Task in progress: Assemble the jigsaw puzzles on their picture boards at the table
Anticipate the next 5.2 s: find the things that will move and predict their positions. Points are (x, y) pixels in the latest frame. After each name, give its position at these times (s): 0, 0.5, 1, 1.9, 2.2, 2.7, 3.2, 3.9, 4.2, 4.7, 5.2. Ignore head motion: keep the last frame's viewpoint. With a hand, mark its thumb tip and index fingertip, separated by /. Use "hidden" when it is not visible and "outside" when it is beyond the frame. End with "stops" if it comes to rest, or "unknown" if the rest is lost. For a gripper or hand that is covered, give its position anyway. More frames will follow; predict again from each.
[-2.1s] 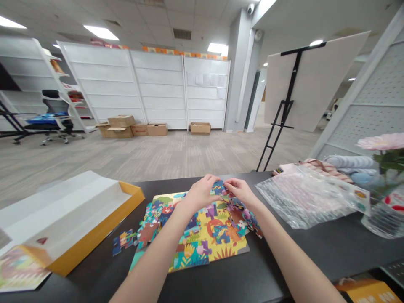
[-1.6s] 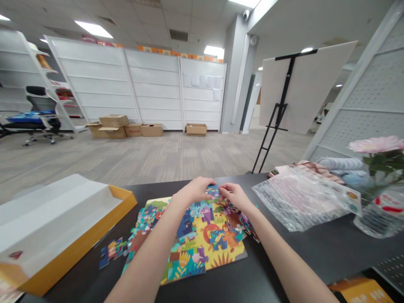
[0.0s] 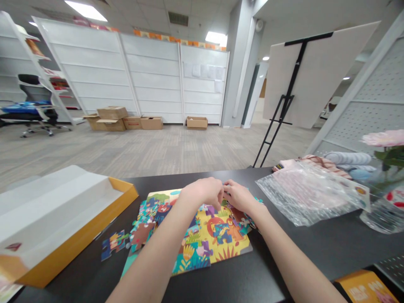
blue and orange puzzle piece: (221, 231) hidden hidden (206, 192) (206, 192) (206, 191) (207, 190) (207, 189) (209, 190) hidden hidden
left hand: (219, 211)/(220, 205) (239, 230)/(239, 227) (228, 245)/(235, 233) (202, 196)/(204, 186) (202, 197)/(204, 189) (203, 195)/(204, 189) (203, 195)/(204, 188) (203, 195)/(204, 188) (206, 199)/(205, 187) (210, 224)/(212, 206) (207, 225)/(211, 204)
right hand: (223, 192)/(218, 193) (222, 193)/(217, 190) (222, 194)/(218, 190) (222, 193)/(218, 189) (222, 193)/(218, 189) (222, 194)/(218, 190) (224, 192)/(221, 189) (225, 190)/(222, 191) (226, 188)/(224, 188) (222, 198)/(223, 198) (235, 213)/(238, 211)

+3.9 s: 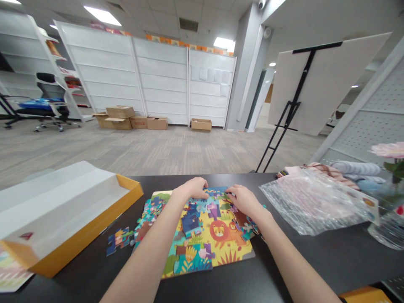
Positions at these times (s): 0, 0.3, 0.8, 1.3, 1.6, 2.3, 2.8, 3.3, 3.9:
purple puzzle piece: hidden hidden hidden (244, 204) (238, 204) (229, 203) stops
left hand: (206, 197)/(208, 190) (210, 202)/(209, 190) (213, 227)/(215, 208) (210, 227)/(214, 207) (215, 231)/(220, 210) (228, 215)/(224, 196) (224, 214)/(222, 198) (221, 214)/(222, 197) (218, 214)/(222, 198)
right hand: (229, 194)/(225, 194) (230, 191)/(228, 191) (225, 201)/(226, 202) (238, 218)/(241, 215) (236, 205)/(239, 207) (231, 205)/(231, 200) (230, 202)/(228, 198) (231, 200)/(230, 197) (230, 210)/(230, 202)

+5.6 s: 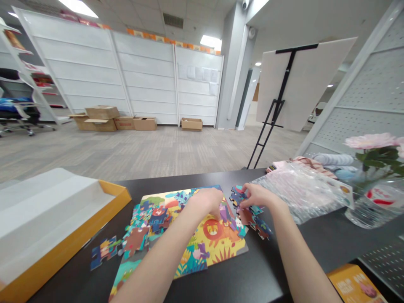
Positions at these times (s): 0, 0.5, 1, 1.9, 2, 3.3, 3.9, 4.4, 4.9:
yellow puzzle box with white lid: (59, 228) (59, 228) (59, 228) (59, 228) (59, 228) (48, 231) (26, 219) (35, 225) (28, 229)
brown puzzle piece: (136, 238) (136, 238) (136, 238) (135, 240) (137, 242) outside stops
left hand: (219, 223)/(218, 208) (220, 196)/(219, 191) (106, 216)/(113, 215) (139, 255)/(136, 233) (141, 253)/(136, 232) (20, 286)/(22, 275) outside/(3, 270) (24, 265)/(30, 256) (113, 241)/(115, 228)
right hand: (241, 208)/(242, 193) (239, 192)/(237, 187) (239, 186)/(242, 188) (184, 211)/(184, 210) (198, 206)/(197, 205) (216, 217)/(216, 216) (200, 222)/(201, 223) (197, 223)/(196, 224) (197, 222)/(195, 225)

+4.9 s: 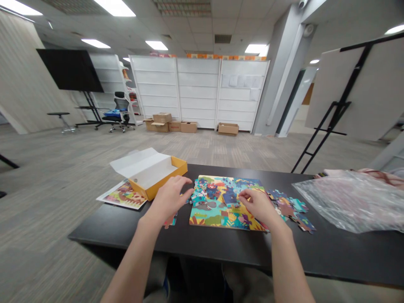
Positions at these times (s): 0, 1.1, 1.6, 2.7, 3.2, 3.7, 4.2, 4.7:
bunch of teal puzzle pieces: (198, 194) (193, 185) (183, 199) (183, 199) (183, 199) (183, 198) stops
navy and red puzzle piece: (211, 191) (211, 191) (211, 191) (191, 186) (171, 199) hidden hidden hidden
left hand: (193, 189)/(192, 184) (189, 186)/(193, 184) (191, 189)/(196, 189) (194, 188)/(194, 182) (167, 190)/(174, 186) (178, 194)/(179, 190) (179, 199)/(182, 194) (175, 204)/(180, 193)

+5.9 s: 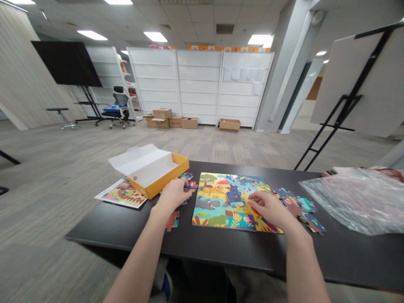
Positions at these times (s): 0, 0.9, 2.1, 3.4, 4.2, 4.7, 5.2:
yellow-green puzzle piece: hidden (189, 188) (196, 200) (218, 199) (281, 222) (285, 223) (289, 226)
left hand: (190, 191)/(188, 188) (177, 192)/(172, 191) (201, 200)/(196, 199) (222, 199)/(214, 197) (277, 222)/(277, 223) (287, 232)/(283, 221) (291, 233)/(288, 228)
right hand: (249, 200)/(248, 203) (250, 200)/(249, 203) (254, 200)/(252, 202) (278, 222)/(276, 216) (305, 224)/(294, 216) (305, 215)/(301, 213) (306, 212)/(301, 211)

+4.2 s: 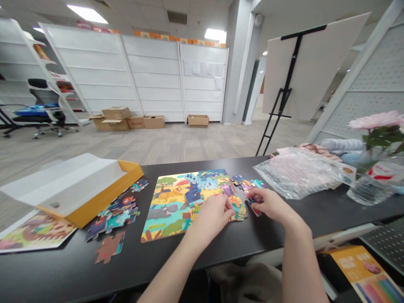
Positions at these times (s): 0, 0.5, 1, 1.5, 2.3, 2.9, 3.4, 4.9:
yellow-green puzzle piece: (235, 210) (240, 210) (243, 212) (243, 212) (239, 212) hidden hidden hidden
left hand: (232, 212)/(231, 213) (240, 218)/(237, 208) (243, 218)/(242, 214) (242, 215)/(240, 213) (164, 191)/(169, 190) (121, 227)/(122, 209) (101, 217)/(115, 209) (110, 211)/(114, 209)
right hand: (256, 205)/(248, 200) (255, 197)/(252, 196) (255, 195)/(252, 195) (262, 188)/(261, 190) (238, 183)/(237, 186) (213, 185)/(213, 188) stops

